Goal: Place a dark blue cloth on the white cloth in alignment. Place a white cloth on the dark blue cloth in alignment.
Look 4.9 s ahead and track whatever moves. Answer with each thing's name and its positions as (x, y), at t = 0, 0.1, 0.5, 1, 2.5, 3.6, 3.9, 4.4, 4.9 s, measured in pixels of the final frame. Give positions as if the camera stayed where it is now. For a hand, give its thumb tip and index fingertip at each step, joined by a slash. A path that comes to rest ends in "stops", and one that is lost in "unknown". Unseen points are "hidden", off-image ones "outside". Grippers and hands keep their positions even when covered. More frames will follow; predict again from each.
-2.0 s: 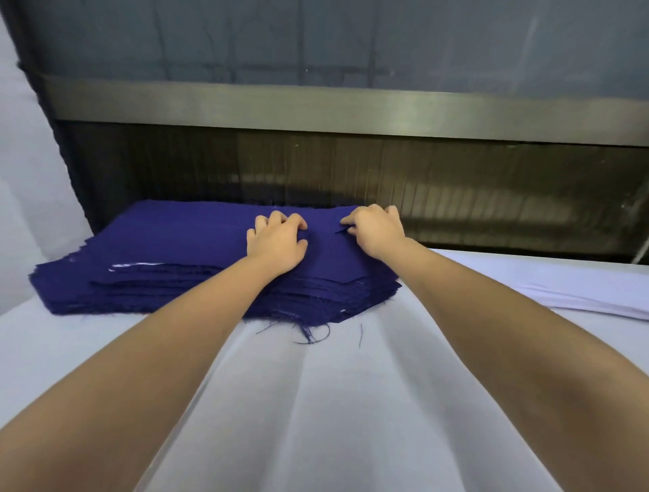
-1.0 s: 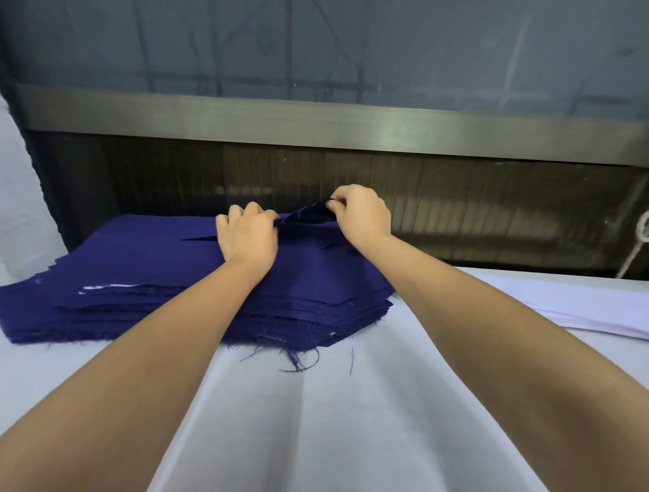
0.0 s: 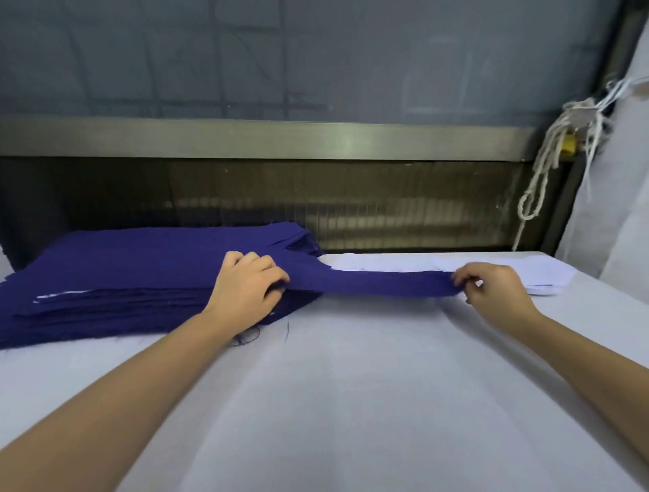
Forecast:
dark blue cloth strip: (350, 283) (370, 294) (402, 325) (401, 330) (416, 346) stops
white cloth strip: hidden hidden hidden hidden (446, 266) (386, 263) (384, 272) (397, 284) (402, 324)
left hand: (281, 281)/(287, 276) (297, 295)/(303, 291) (330, 341)/(334, 339) (318, 323)/(320, 309) (343, 253)/(346, 238) (307, 255)/(306, 248) (304, 276)/(309, 256) (297, 294)/(308, 276) (298, 318)/(304, 315)
right hand: (475, 283)/(455, 286) (496, 298)/(475, 301) (511, 291)/(514, 309) (456, 308)/(454, 297) (368, 254)/(363, 259) (468, 265)/(449, 249) (473, 263)/(459, 258) (529, 265)/(502, 250) (547, 310)/(514, 283)

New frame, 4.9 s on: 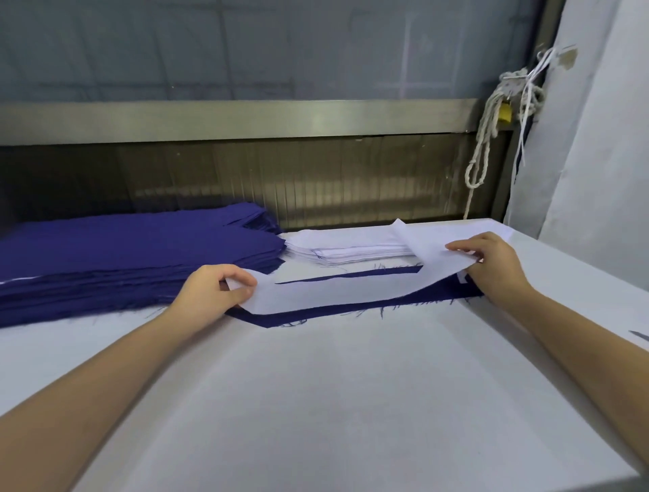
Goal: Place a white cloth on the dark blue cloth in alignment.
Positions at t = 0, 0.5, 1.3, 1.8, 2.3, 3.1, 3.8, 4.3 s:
white cloth strip: (436, 238) (436, 238) (436, 238) (436, 238) (436, 238) (423, 240) (400, 228) (404, 233)
left hand: (250, 288)/(255, 285) (240, 289)/(245, 281) (236, 298)/(240, 295) (241, 304)/(244, 303) (239, 308)/(243, 304) (243, 302)/(257, 303) (315, 245)/(315, 232) (322, 244)/(321, 253)
right hand: (479, 265)/(451, 243) (483, 253)/(456, 249) (473, 260)/(457, 257) (480, 265)/(456, 262) (479, 264)/(456, 265) (431, 258)/(427, 239) (472, 227)/(461, 223) (477, 225)/(467, 222)

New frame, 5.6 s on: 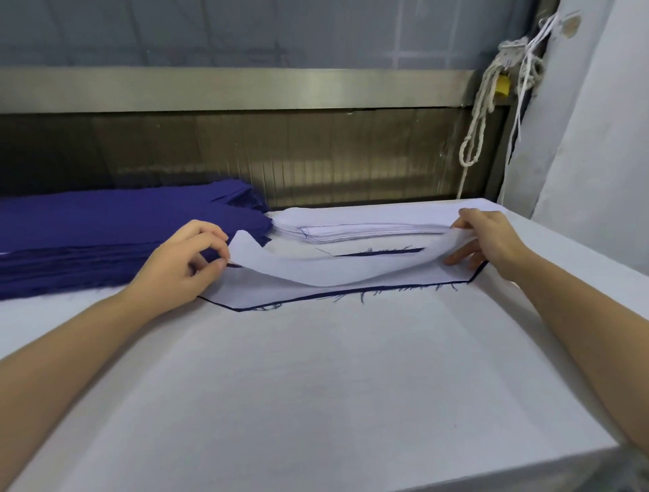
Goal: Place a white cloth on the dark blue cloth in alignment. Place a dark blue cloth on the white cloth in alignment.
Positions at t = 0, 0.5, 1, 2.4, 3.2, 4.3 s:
white cloth strip: (350, 271) (345, 275) (340, 274) (343, 273) (342, 287) (342, 287)
dark blue cloth strip: hidden hidden hidden hidden (120, 193) (154, 187)
left hand: (219, 263)/(228, 261) (214, 251)/(225, 253) (210, 265)/(214, 248) (208, 277)/(223, 274) (172, 212)/(172, 202) (153, 197)/(147, 184)
right hand: (461, 213)/(453, 235) (451, 243)/(448, 236) (456, 246)/(447, 240) (456, 241)/(441, 248) (246, 199)/(230, 188) (203, 173)/(199, 177)

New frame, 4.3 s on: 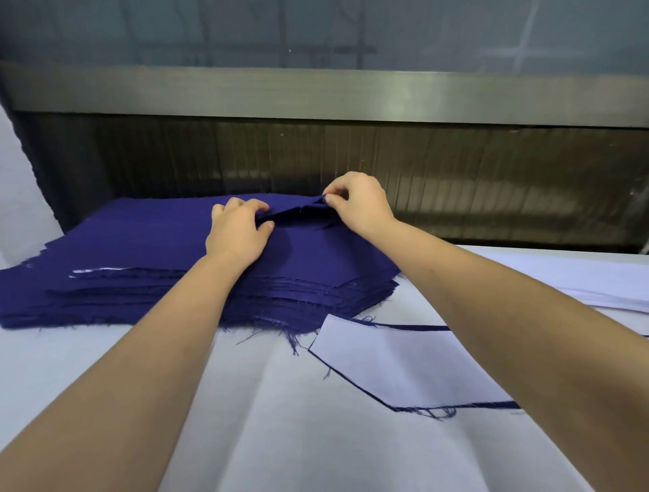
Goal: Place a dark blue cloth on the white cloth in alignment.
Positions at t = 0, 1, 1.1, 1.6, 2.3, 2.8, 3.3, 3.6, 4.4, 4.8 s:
dark blue cloth strip: (274, 205) (404, 231) (416, 238) (505, 304) (546, 362) (564, 382) (562, 378) (559, 380) (555, 378) (549, 378)
left hand: (269, 216)/(263, 199) (277, 218)/(285, 214) (284, 221)/(293, 215) (321, 280)/(339, 273) (352, 314)/(370, 317) (356, 339)/(378, 339) (354, 344)/(375, 340) (356, 345)/(375, 340) (354, 347)/(366, 325) (361, 350)/(364, 303)
right hand: (328, 193)/(321, 196) (522, 228)/(518, 233) (547, 240)/(542, 244) outside outside outside outside outside outside outside

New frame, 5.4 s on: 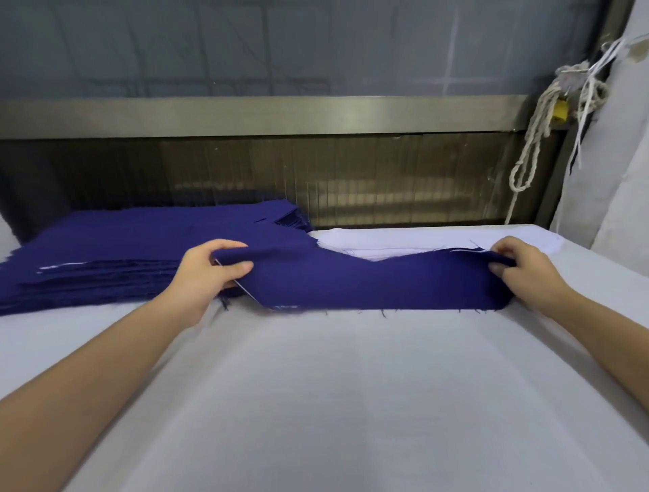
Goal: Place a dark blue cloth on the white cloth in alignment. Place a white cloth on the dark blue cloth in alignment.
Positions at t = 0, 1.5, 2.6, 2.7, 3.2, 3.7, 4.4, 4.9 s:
dark blue cloth strip: (365, 283) (193, 246) (175, 244) stops
dark blue cloth strip: hidden (182, 213) (215, 207) (221, 202) (213, 204) (273, 226) (363, 284) (395, 294)
left hand: (250, 264)/(248, 245) (54, 243)/(4, 237) (223, 209)/(219, 198) (220, 204)/(217, 192) (166, 201)/(171, 195) (219, 239)/(228, 229) (302, 301)/(304, 298) (321, 294)/(324, 291)
right hand: (495, 265)/(489, 258) (288, 231)/(293, 211) (255, 188)/(253, 191) (252, 181)/(250, 183) (294, 188)/(284, 188) (370, 208)/(360, 207) (483, 255)/(484, 271) (508, 274)/(498, 276)

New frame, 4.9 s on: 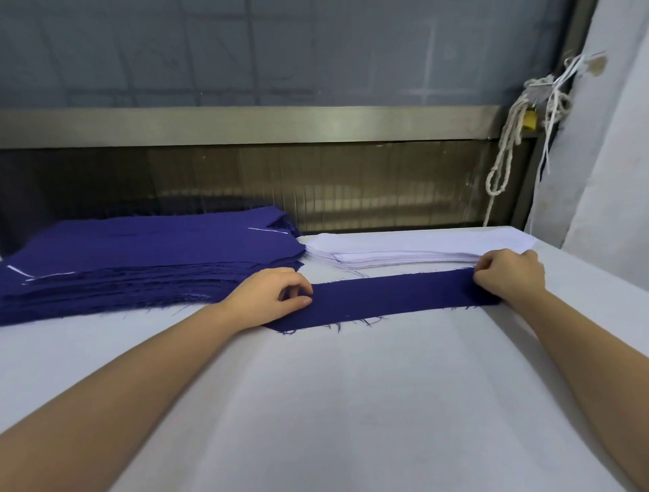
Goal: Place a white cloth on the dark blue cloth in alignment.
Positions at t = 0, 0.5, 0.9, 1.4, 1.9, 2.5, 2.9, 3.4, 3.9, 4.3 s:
white cloth strip: hidden hidden (411, 242) (411, 242) (414, 243) (407, 245) (401, 242) (387, 245) (369, 275) (372, 278)
left hand: (309, 297)/(312, 294) (306, 300)/(314, 293) (314, 253)/(317, 253) (344, 246)/(341, 245) (349, 249)/(347, 243) (346, 229)/(345, 232) (337, 224)/(338, 228) (296, 229)/(300, 231) (248, 263)/(269, 268) (244, 271)/(269, 270)
right hand: (485, 273)/(476, 275) (471, 268)/(478, 262) (446, 244)/(441, 232) (427, 250)/(424, 242) (431, 236)/(430, 239) (437, 230)/(433, 230) (478, 239)/(464, 236) (481, 239)/(471, 239) (479, 272)/(463, 269) (484, 275)/(466, 277)

